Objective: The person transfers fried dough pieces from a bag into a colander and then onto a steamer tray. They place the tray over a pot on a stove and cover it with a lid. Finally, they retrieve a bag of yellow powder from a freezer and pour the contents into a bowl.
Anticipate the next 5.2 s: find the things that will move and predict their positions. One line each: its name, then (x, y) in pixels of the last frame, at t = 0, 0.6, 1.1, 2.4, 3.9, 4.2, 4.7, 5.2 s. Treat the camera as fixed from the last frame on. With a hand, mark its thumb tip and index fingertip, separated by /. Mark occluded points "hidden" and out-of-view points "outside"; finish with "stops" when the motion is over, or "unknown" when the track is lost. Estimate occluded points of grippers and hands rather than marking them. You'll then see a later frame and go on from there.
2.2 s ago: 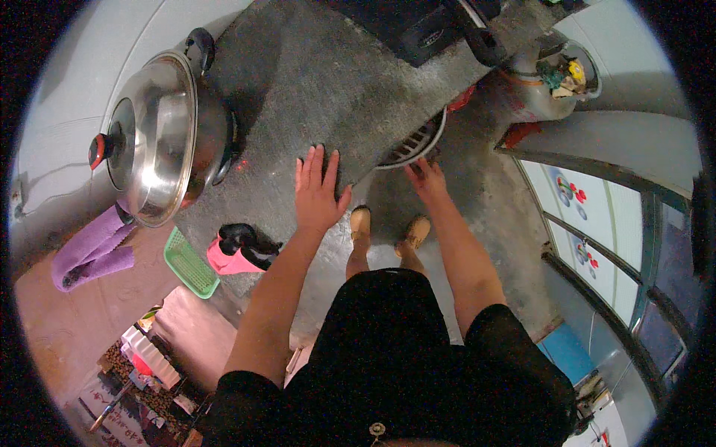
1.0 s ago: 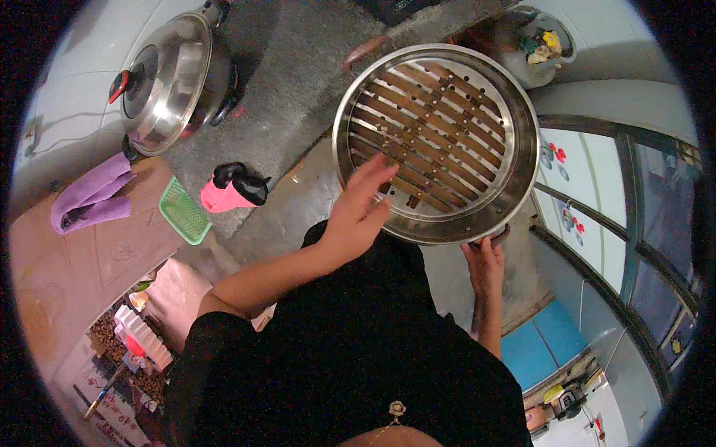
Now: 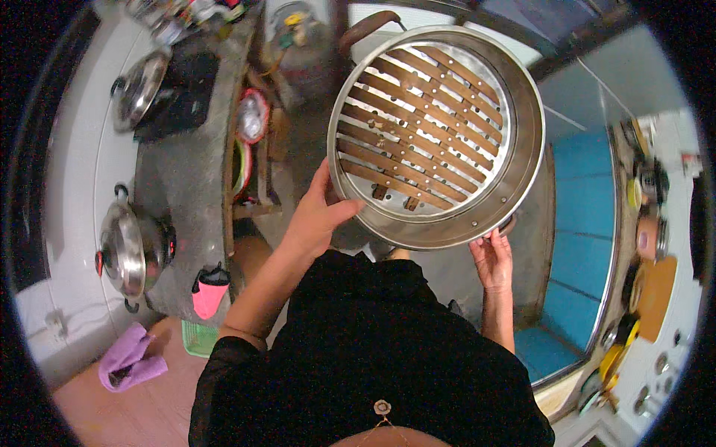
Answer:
steel steamer tray with bamboo rack: (435, 137) (431, 132) (440, 129) (457, 143) (434, 132) stops
small green plastic colander: (634, 194) (634, 194) (634, 194) (634, 194) (341, 73) (344, 77) (415, 77) (471, 130)
fried dough pieces: hidden hidden (567, 26) (567, 26) (335, 71) (341, 73) (408, 97) hidden
left hand: (360, 204)/(344, 156) (344, 173)/(344, 136) (348, 152)/(361, 132) (256, 74)/(274, 75) (267, 72)/(315, 49) (277, 78)/(321, 61) (365, 100)/(394, 52) (411, 132)/(470, 88)
right hand: (498, 230)/(491, 228) (481, 238)/(476, 229) (462, 241)/(472, 232) (448, 232)/(443, 231) (306, 90)/(332, 23) (310, 99)/(344, 34) (377, 106)/(443, 62) (424, 155)/(454, 135)

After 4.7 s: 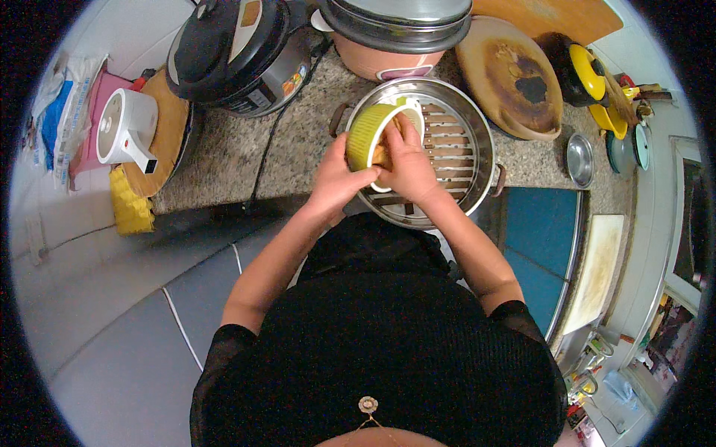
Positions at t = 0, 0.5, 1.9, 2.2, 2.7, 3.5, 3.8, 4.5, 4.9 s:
steel steamer tray with bamboo rack: (439, 156) (439, 156) (439, 156) (439, 156) (439, 156) (416, 151) stops
small green plastic colander: (378, 139) (428, 135) (277, 157) stops
fried dough pieces: (383, 151) hidden (410, 143) (404, 143) (401, 145) (403, 150) (404, 150) (398, 148) (406, 150)
left hand: (377, 172)/(359, 136) (407, 165)/(411, 119) (258, 182)/(267, 181) (260, 188)/(268, 194) (309, 180)/(315, 181) (353, 180)/(348, 172) (357, 179)/(355, 171) (356, 180)/(355, 172) (364, 189)/(361, 181)
right hand: (380, 170)/(387, 120) (417, 170)/(419, 145) (438, 168)/(441, 143) (419, 166)/(419, 136) (414, 165)/(407, 147) (424, 133)/(422, 114) (431, 131)/(433, 121) (420, 150)/(417, 139) (432, 182)/(430, 165)

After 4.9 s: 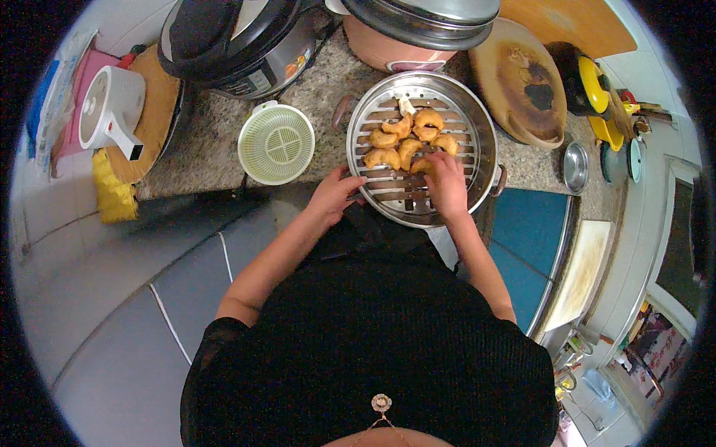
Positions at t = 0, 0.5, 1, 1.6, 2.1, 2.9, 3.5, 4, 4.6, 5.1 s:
steel steamer tray with bamboo rack: (422, 149) (425, 149) (415, 166) (448, 180) (426, 176) (434, 182) (439, 187) (447, 188) (454, 197) (447, 155)
fried dough pieces: (408, 141) (413, 142) (404, 157) (442, 169) (417, 167) (426, 173) (434, 175) (441, 174) (456, 184) (448, 143)
domed steel pot lid with red handle: hidden hidden hidden (479, 416) (479, 416) (479, 416) (479, 416) (479, 416) (416, 35) outside
left hand: (364, 179)/(359, 168) (374, 181)/(361, 161) (360, 198)/(354, 173) (379, 200)/(381, 167) (365, 201)/(360, 172) (367, 191)/(369, 167) (362, 155)/(371, 141) (383, 61)/(395, 45) (384, 22)/(407, 15) (238, 19)/(256, 19)
right hand: (432, 176)/(432, 159) (468, 205)/(471, 190) (472, 245)/(474, 239) (458, 244)/(459, 239) (447, 233)/(447, 229) (448, 245)/(449, 238) (437, 257)/(438, 253) (440, 261)/(443, 259) (429, 269)/(429, 268) (449, 240)/(451, 239)

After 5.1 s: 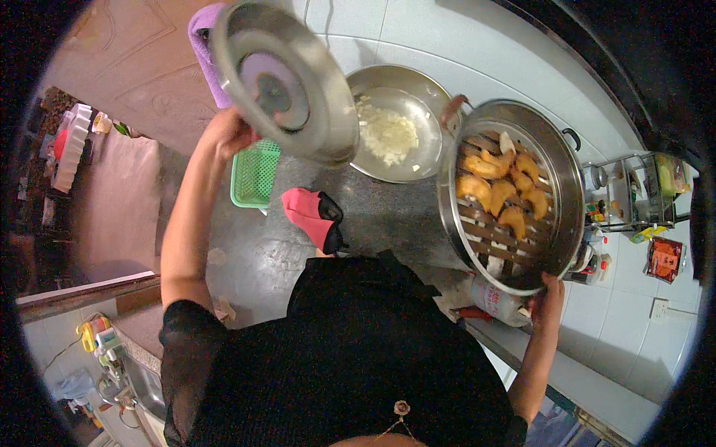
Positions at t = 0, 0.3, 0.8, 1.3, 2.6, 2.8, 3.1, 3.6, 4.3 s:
steel steamer tray with bamboo rack: (511, 198) (452, 129) (402, 109) (400, 113) (397, 164) (397, 164) (397, 164) hidden hidden
fried dough pieces: (502, 189) (443, 125) (393, 108) (390, 112) hidden hidden hidden hidden hidden
domed steel pot lid with red handle: (285, 86) (221, 153) (213, 194) (232, 180) (403, 111) (406, 111) (405, 118) stops
left hand: (255, 91)/(272, 96) (196, 171)/(210, 166) (182, 221)/(196, 214) (200, 186)/(212, 184) (425, 81)/(426, 64) (421, 86)/(428, 51) (313, 182)/(301, 153) (300, 436)/(290, 431) outside
right hand: (549, 274)/(546, 274) (511, 198)/(507, 203) (457, 150)/(453, 156) (453, 146)/(446, 157) (464, 252)/(467, 240) (453, 242)/(455, 231) (385, 234)/(386, 211) (325, 283)/(312, 263) (288, 369)/(269, 361)

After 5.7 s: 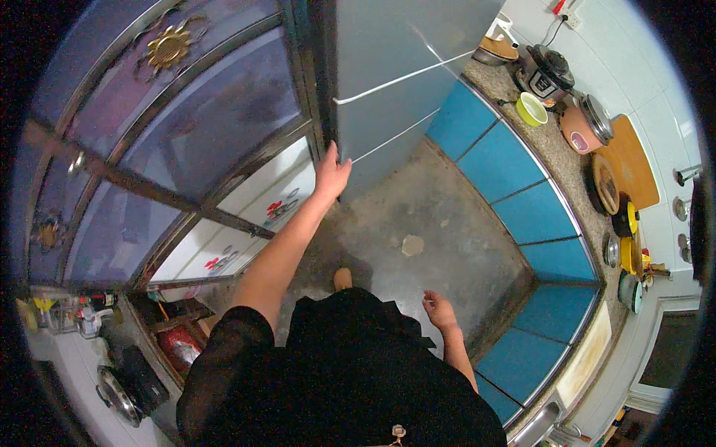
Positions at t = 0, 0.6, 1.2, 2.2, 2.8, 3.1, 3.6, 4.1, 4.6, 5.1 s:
grey freezer door: (392, 110) (402, 115) (490, 137) (493, 131) (502, 128) stops
clear plastic freezer drawer: hidden hidden (398, 96) (393, 106) (415, 117) (419, 111) (424, 106) stops
large loose plastic bag of yellow food: hidden hidden hidden hidden (389, 121) (389, 121) (395, 116) (395, 118) (393, 119) (402, 115)
left hand: (349, 162)/(335, 148) (380, 152)/(363, 148) (396, 142)/(394, 139) (369, 111)/(369, 103) (398, 163)/(400, 159) (435, 153)/(436, 152) (395, 132)/(382, 114) (381, 121)/(378, 115) (390, 124)/(375, 109) (406, 122)/(392, 111)
right hand: (425, 304)/(427, 295) (484, 244)/(484, 234) (542, 152)/(549, 136) (553, 136)/(556, 122) (434, 125)/(434, 133) (427, 124)/(427, 134) (443, 125)/(453, 120) (428, 112)/(426, 95) (403, 125)/(398, 120) (430, 103)/(431, 93)

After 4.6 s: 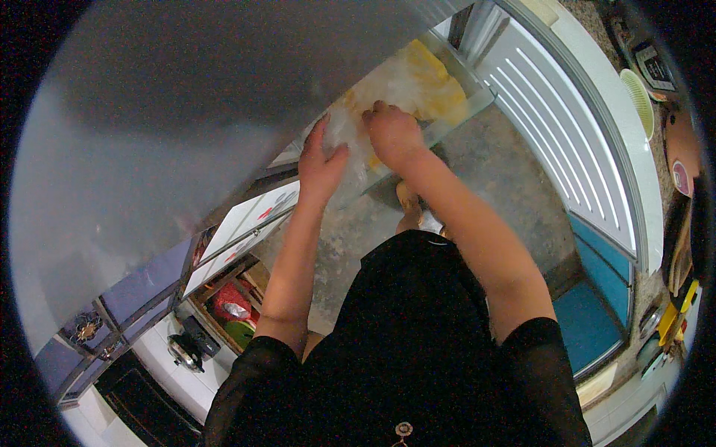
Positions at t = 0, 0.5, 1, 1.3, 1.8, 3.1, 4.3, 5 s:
clear plastic freezer drawer: (405, 114) (405, 114) (405, 114) (405, 114) (405, 114) (387, 130) (367, 100) (409, 201)
labelled plastic bag of yellow powder: (432, 87) (421, 73) (428, 66) (436, 80) (416, 70) (428, 72) (538, 334) (522, 391)
large loose plastic bag of yellow food: (358, 129) (372, 119) (367, 122) (370, 121) (375, 115) (360, 117) hidden hidden
left hand: (346, 146)/(325, 118) (372, 142)/(356, 112) (328, 142)/(326, 129) (359, 135)/(349, 116) (334, 148)/(337, 127) (387, 174)/(384, 154) (446, 73)/(448, 60) (652, 204)/(645, 168)
right hand: (379, 130)/(374, 118) (428, 87)/(432, 61) (418, 98)/(407, 80) (391, 125)/(389, 101) (420, 90)/(433, 55) (427, 31)/(416, 26) (553, 362)/(552, 342) (525, 402)/(531, 391)

